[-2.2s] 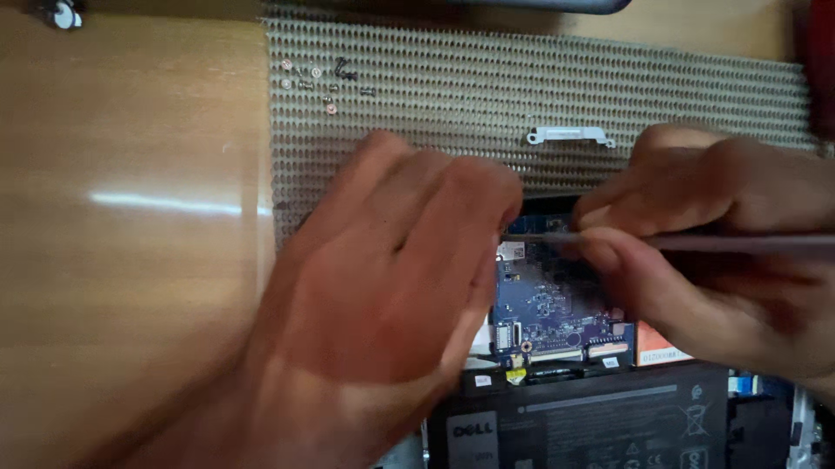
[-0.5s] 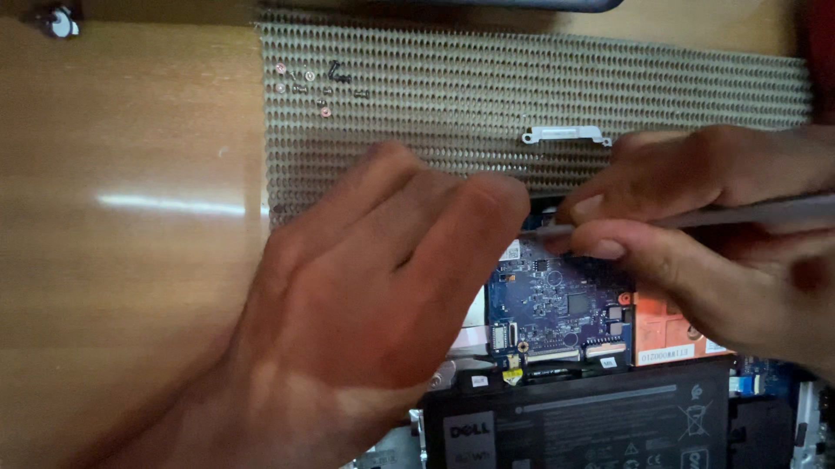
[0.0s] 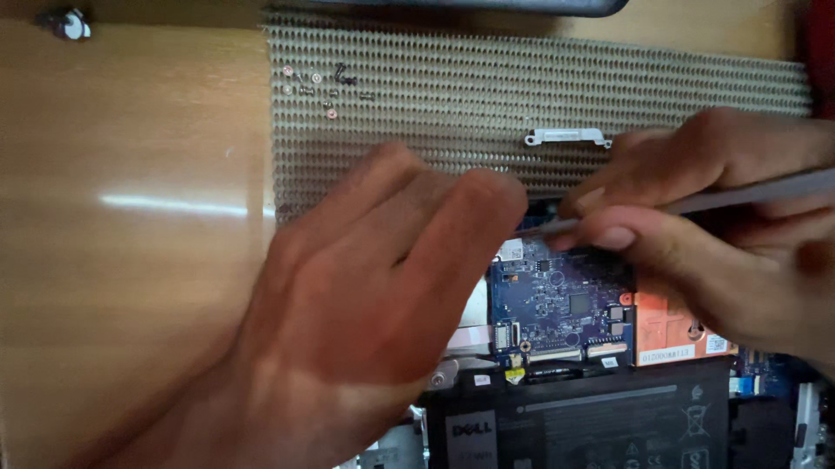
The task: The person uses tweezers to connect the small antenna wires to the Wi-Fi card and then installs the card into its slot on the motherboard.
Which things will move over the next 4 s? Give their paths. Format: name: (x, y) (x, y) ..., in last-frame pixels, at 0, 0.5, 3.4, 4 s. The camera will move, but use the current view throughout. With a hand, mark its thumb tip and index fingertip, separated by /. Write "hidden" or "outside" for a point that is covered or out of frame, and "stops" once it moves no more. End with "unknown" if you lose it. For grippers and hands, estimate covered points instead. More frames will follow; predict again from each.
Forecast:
clear-handled tester screwdriver: (757, 193) (796, 135) (777, 138) (786, 183)
left hand: (459, 240)/(489, 241) (464, 219)/(476, 244) (474, 212)/(487, 210) (461, 251)/(509, 223)
right hand: (593, 216)/(552, 234) (647, 178)/(632, 196) (628, 177)/(635, 189) (611, 213)/(616, 207)

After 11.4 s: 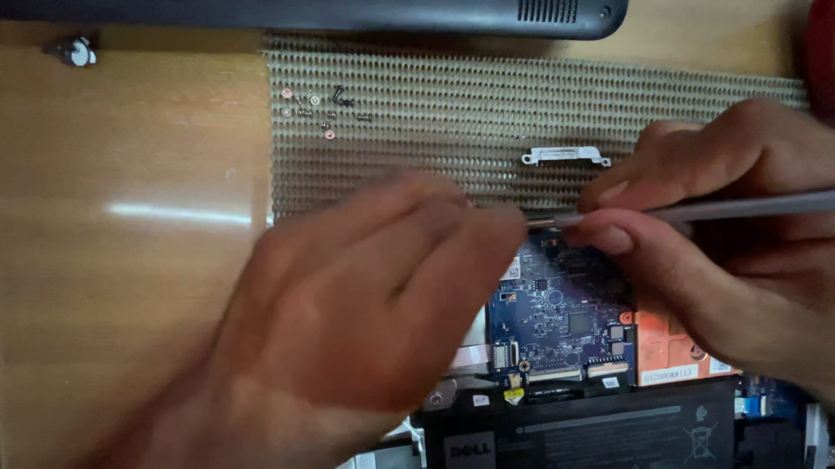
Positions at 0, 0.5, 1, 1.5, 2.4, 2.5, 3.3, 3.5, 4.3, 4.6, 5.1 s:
thin antenna wires: hidden (493, 284) (498, 307) (518, 349) (530, 291) (518, 284) (534, 301) (534, 332) (503, 351) (511, 343) (511, 333)
left hand: (467, 236)/(494, 263) (491, 239)/(511, 240) (478, 261)/(514, 234) (485, 295)/(517, 283) (489, 265)/(509, 242) (479, 257)/(500, 233) (487, 277)/(519, 261) (502, 294)/(526, 290) (453, 303)/(455, 320) (461, 303)/(460, 318) (470, 305)/(470, 320)

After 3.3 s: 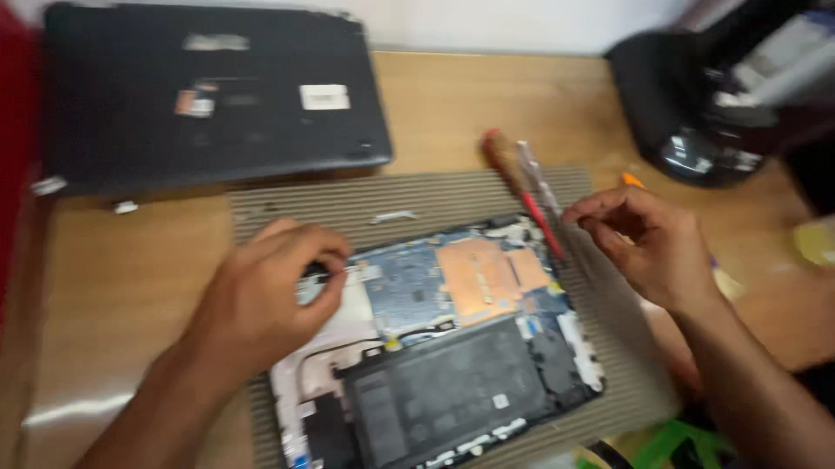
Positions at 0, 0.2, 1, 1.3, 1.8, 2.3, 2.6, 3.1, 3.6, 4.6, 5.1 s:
thin antenna wires: (350, 271) (348, 278) (327, 276) (333, 275) (335, 274) hidden hidden hidden hidden hidden (309, 270)
left hand: (333, 274)/(346, 260) (340, 278)/(348, 269) (308, 279)/(303, 276) (312, 277)/(305, 274) (314, 273)/(307, 270) (312, 240)/(314, 257) (309, 255)/(317, 262) (309, 262)/(317, 272) (316, 274)/(324, 280) (315, 281)/(326, 274) (320, 295)/(321, 304)
right hand: (584, 222)/(574, 216) (472, 223)/(453, 213) (347, 272)/(336, 265) (350, 272)/(343, 270) (356, 260)/(356, 255) (353, 247)/(347, 253) (351, 259)/(347, 262) (358, 273)/(352, 267) (365, 283)/(364, 278) (363, 281)/(358, 277) (366, 291)/(363, 283)

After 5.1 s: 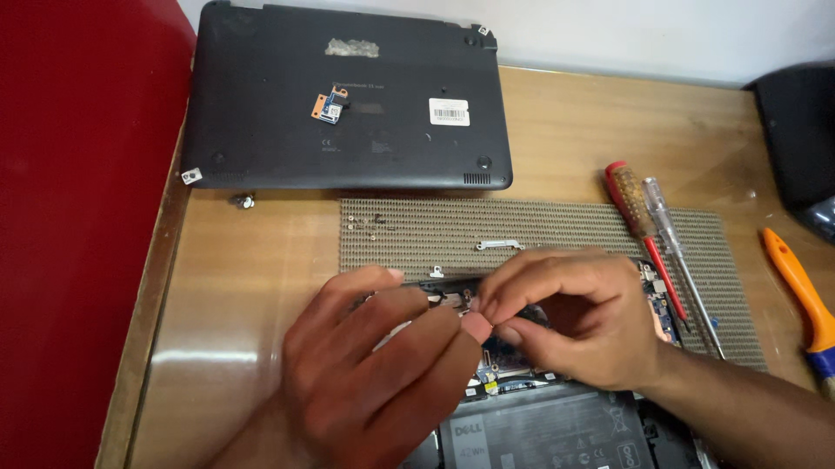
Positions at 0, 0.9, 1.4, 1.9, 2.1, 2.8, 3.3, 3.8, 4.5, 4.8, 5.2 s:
thin antenna wires: (441, 300) (441, 300) (441, 300) (441, 300) (441, 300) (457, 306) (453, 300) stops
left hand: (473, 335)/(469, 344) (487, 346)/(485, 349) (513, 350)/(473, 358) (494, 364)/(497, 352) (492, 363)/(497, 352) (451, 316)/(461, 300) (447, 301)/(438, 289) (445, 298)/(441, 285) stops
right hand: (492, 328)/(491, 320) (502, 337)/(503, 335) (512, 352)/(511, 347) (508, 346)/(510, 345) (508, 346)/(512, 345) (505, 298)/(507, 292) (479, 292)/(477, 284) (468, 294)/(467, 283) stops

